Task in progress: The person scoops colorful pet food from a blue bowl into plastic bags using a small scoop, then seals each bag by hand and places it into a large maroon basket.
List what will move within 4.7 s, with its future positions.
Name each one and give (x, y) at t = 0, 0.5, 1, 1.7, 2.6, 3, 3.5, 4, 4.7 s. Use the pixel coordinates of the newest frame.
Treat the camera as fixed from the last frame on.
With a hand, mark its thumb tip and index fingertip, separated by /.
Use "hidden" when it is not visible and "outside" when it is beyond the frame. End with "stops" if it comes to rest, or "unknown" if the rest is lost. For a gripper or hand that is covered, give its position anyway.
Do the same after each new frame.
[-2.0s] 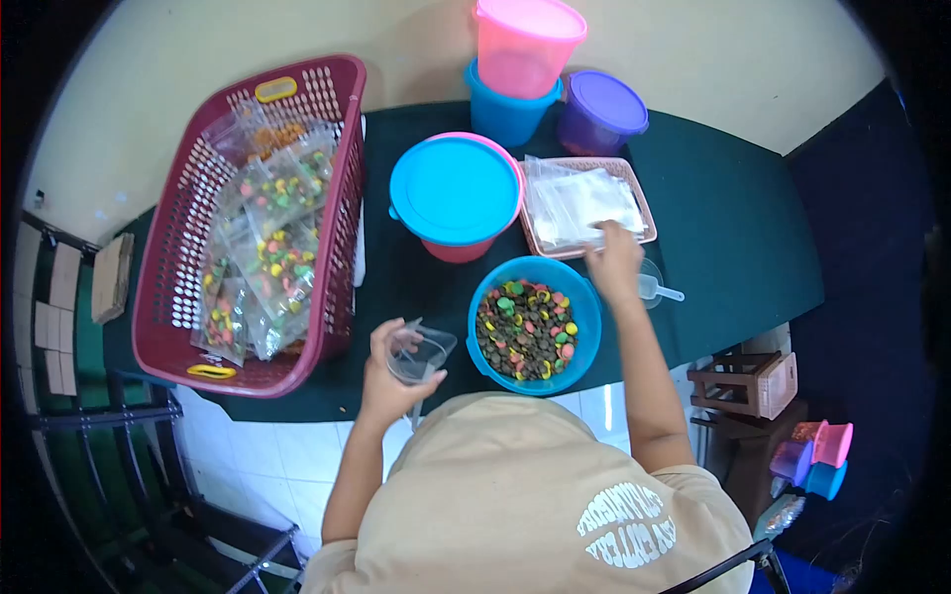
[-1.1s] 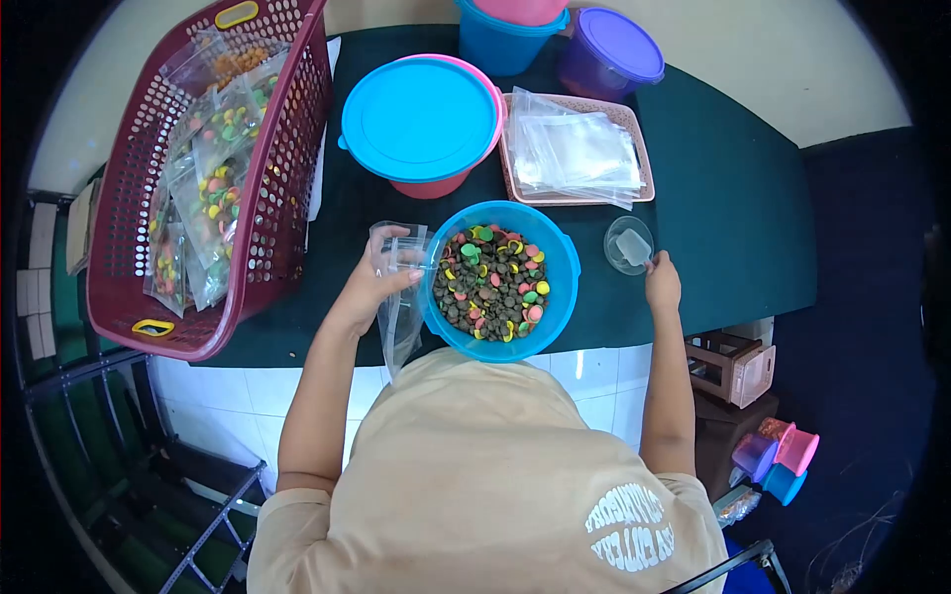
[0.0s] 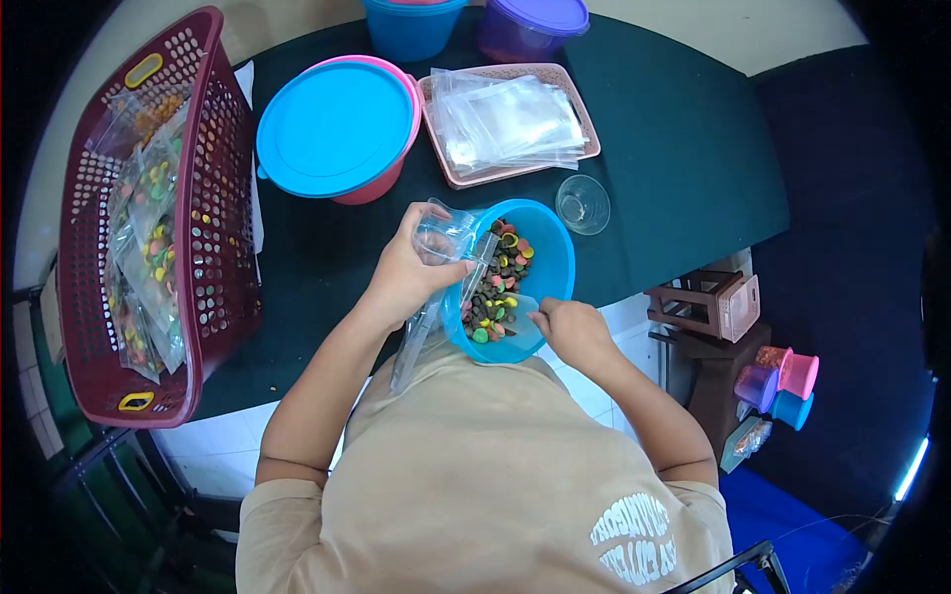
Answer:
small translucent plastic scoop: (520, 313) (486, 316) (483, 282) (494, 256) (504, 298) (483, 312) (386, 464) (510, 253) (471, 258)
clear zip bag: (429, 290) (424, 295) (422, 294) (374, 280) (418, 301) (440, 310) (387, 385) (339, 314) (404, 307)
blue bowl of pet food: (508, 281) (507, 282) (504, 284) (468, 270) stops
left hand: (472, 272)/(448, 220) (465, 273)/(439, 223) (458, 272)/(433, 221) (406, 268)/(381, 211) (455, 338)/(451, 253) (466, 345)/(469, 259) (389, 432)/(496, 247) (370, 282)/(335, 233) (427, 282)/(400, 231)
right hand: (532, 316)/(549, 320) (497, 323)/(510, 332) (494, 284)/(491, 298) (528, 269)/(521, 284) (552, 289)/(556, 289) (527, 294)/(549, 288) (550, 345)/(542, 320) (561, 266)/(549, 252) (487, 255)/(493, 252)

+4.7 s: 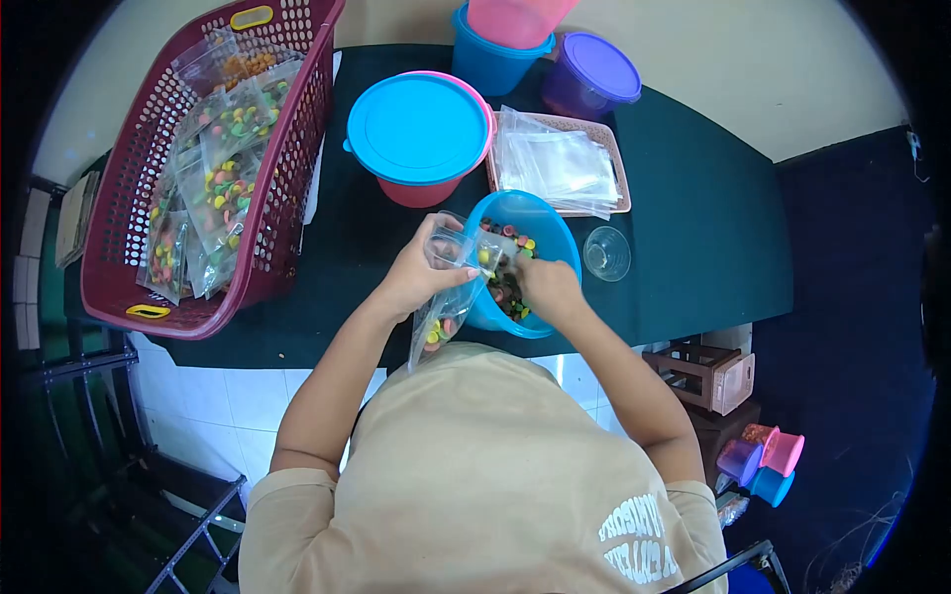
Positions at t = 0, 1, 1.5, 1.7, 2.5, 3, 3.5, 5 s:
small translucent plastic scoop: (513, 269) (522, 262) (527, 278) (511, 295) (488, 259) (529, 245) (503, 259) (522, 273)
clear zip bag: (449, 294) (415, 273) (447, 291) (455, 299) (436, 298) (372, 294) (383, 294) (407, 291)
blue bowl of pet food: (520, 263) (487, 280) stops
left hand: (476, 275)/(460, 229) (431, 301)/(401, 221) (457, 337)/(448, 238) (466, 345)/(469, 244) (457, 348)/(458, 196) (412, 280)/(376, 221) (427, 264)/(392, 221) (437, 315)/(403, 239)
right hand: (522, 273)/(527, 273) (564, 264)/(557, 269) (575, 269)/(573, 275) (559, 278)/(571, 278) (540, 262)/(563, 217) (548, 277)/(543, 265) (520, 293)/(516, 282) (571, 277)/(572, 274)

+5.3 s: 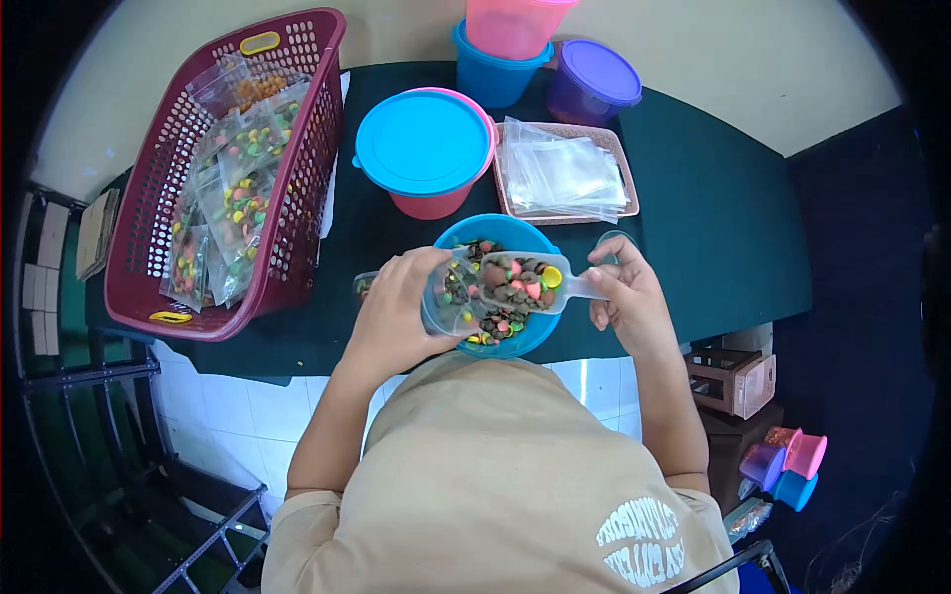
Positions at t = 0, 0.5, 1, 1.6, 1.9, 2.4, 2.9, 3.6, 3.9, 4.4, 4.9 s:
small translucent plastic scoop: (532, 282) (503, 286) (658, 224) (619, 265) stops
clear zip bag: (449, 297) (463, 302) (370, 287) (374, 290) (336, 324) (308, 341) (333, 304) (330, 311) (350, 330) (462, 300) (515, 322)
round blue lid: (423, 143) (423, 143) (423, 143) (423, 143) (423, 143) (432, 169) (492, 290) (495, 284) (473, 264) (488, 248) (488, 248)
left hand: (461, 334)/(449, 254) (479, 339)/(463, 254) (302, 315)/(337, 174) (358, 295)/(331, 202) (335, 342)/(291, 258) (319, 361)/(270, 282) (350, 324)/(308, 239) (344, 339)/(304, 251) (359, 378)/(313, 240) (421, 314)/(405, 272) (456, 328)/(451, 322)
right hand: (590, 270)/(592, 260) (554, 280)/(567, 259) (687, 257)/(693, 250) (633, 278)/(635, 275) (559, 238)/(564, 222) (473, 223)/(468, 214) (534, 365)/(540, 352) (535, 351)/(525, 349) (486, 339)/(483, 304) (507, 303)/(502, 287) (556, 319)/(556, 297)

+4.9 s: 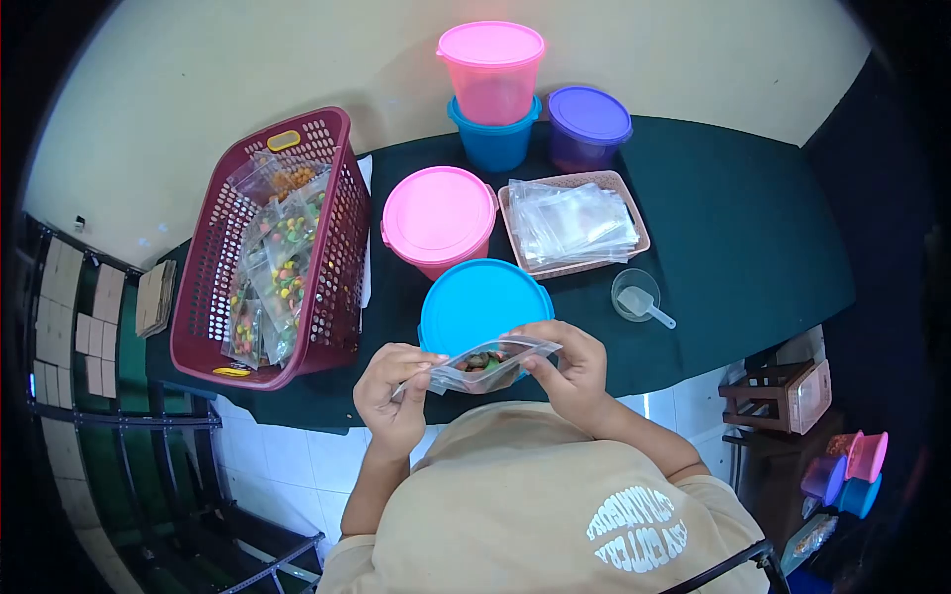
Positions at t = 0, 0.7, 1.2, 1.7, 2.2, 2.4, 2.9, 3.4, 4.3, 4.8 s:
clear zip bag: (478, 365) (487, 372) (494, 367) (501, 357) (505, 350) (511, 355) (525, 356) (519, 329) (489, 364) (461, 345)
left hand: (428, 371)/(426, 367) (462, 366)/(456, 370) (486, 368)/(476, 364) (496, 360)/(491, 355) (499, 358)/(497, 350) (499, 366)/(498, 360) (477, 359)/(479, 357) (503, 342)/(496, 326) (475, 364)/(472, 360) (398, 334)/(411, 334)
right hand: (519, 360)/(516, 342) (522, 354)/(518, 347) (512, 359)/(511, 348) (508, 357)/(507, 344) (506, 348)/(506, 336) (520, 345)/(519, 338) (565, 323)/(564, 315) (507, 355)/(526, 318) (514, 355)/(519, 343) (550, 342)/(555, 313)

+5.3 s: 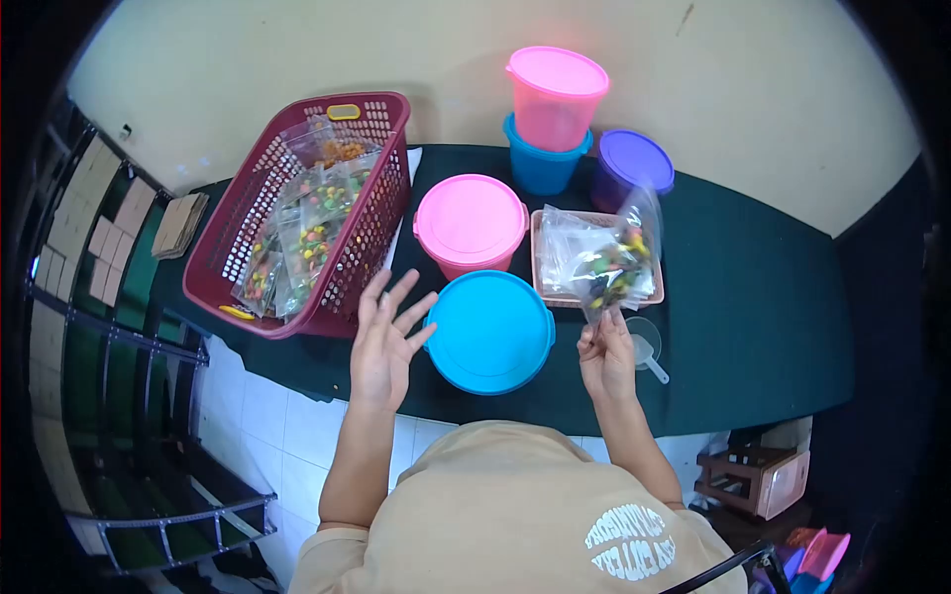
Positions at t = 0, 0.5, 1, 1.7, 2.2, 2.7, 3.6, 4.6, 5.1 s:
clear zip bag: (618, 261) (472, 337) (321, 319) (264, 254) hidden hidden hidden hidden hidden
round blue lid: (489, 331) (489, 331) (489, 331) (489, 331) (491, 331) (482, 226) (477, 214) stops
clear zip bag: hidden hidden hidden hidden hidden hidden (599, 260) (553, 344) (557, 369)
left hand: (377, 297)/(391, 271) (442, 350)/(429, 313) (299, 327)/(310, 299) (245, 359)/(251, 335) (391, 338)/(401, 318) (409, 352)/(411, 336) (458, 346)/(460, 329) (572, 415)/(567, 308) (568, 424)/(590, 340)
right hand: (600, 316)/(589, 300) (499, 384)/(494, 354) (355, 341)/(372, 292) (467, 332)/(478, 313) (472, 397)/(478, 388) (491, 285)/(495, 278) (581, 281)/(589, 281) (587, 383)/(585, 384) (560, 399)/(559, 400)

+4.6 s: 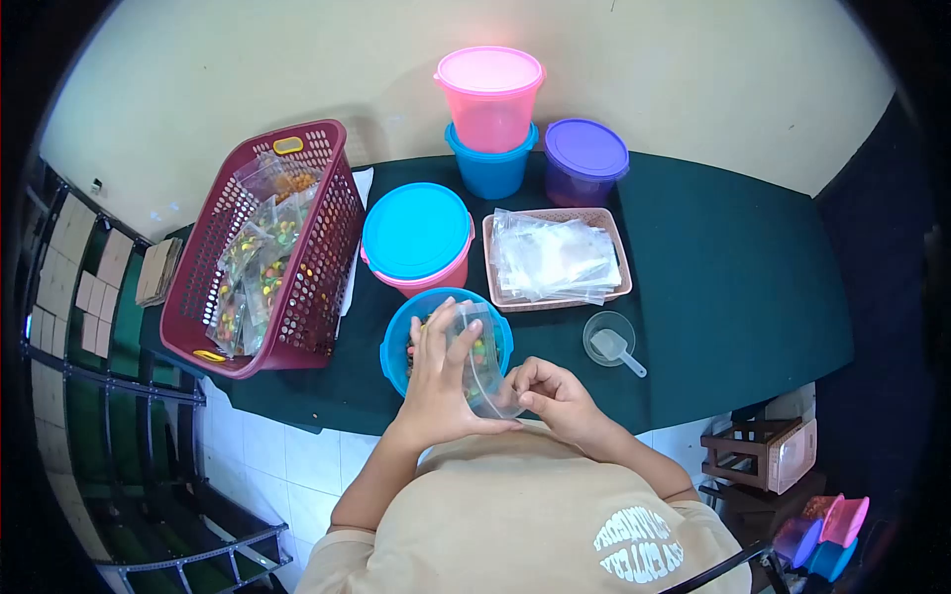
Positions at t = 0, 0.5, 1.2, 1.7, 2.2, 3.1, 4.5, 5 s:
small translucent plastic scoop: (614, 349) (614, 349) (614, 349) (614, 349) (614, 349) (614, 349) (614, 349) (600, 320)
clear zip bag: (483, 361) (494, 385) (493, 394) (495, 393) (505, 382) (518, 317) (337, 393) (334, 375)
left hand: (518, 430)/(487, 323) (518, 439)/(515, 354) (519, 446)/(510, 354) (524, 453)/(507, 349) (515, 436)/(521, 370) (514, 390)/(504, 388) (374, 423)/(273, 370) (351, 389)/(313, 340)
right hand: (524, 398)/(525, 398) (501, 415)/(503, 415) (514, 410)/(506, 405) (501, 406)/(496, 407) (514, 391)/(520, 388) (528, 389)/(536, 379) (633, 358)/(653, 340) (626, 349)/(627, 350)

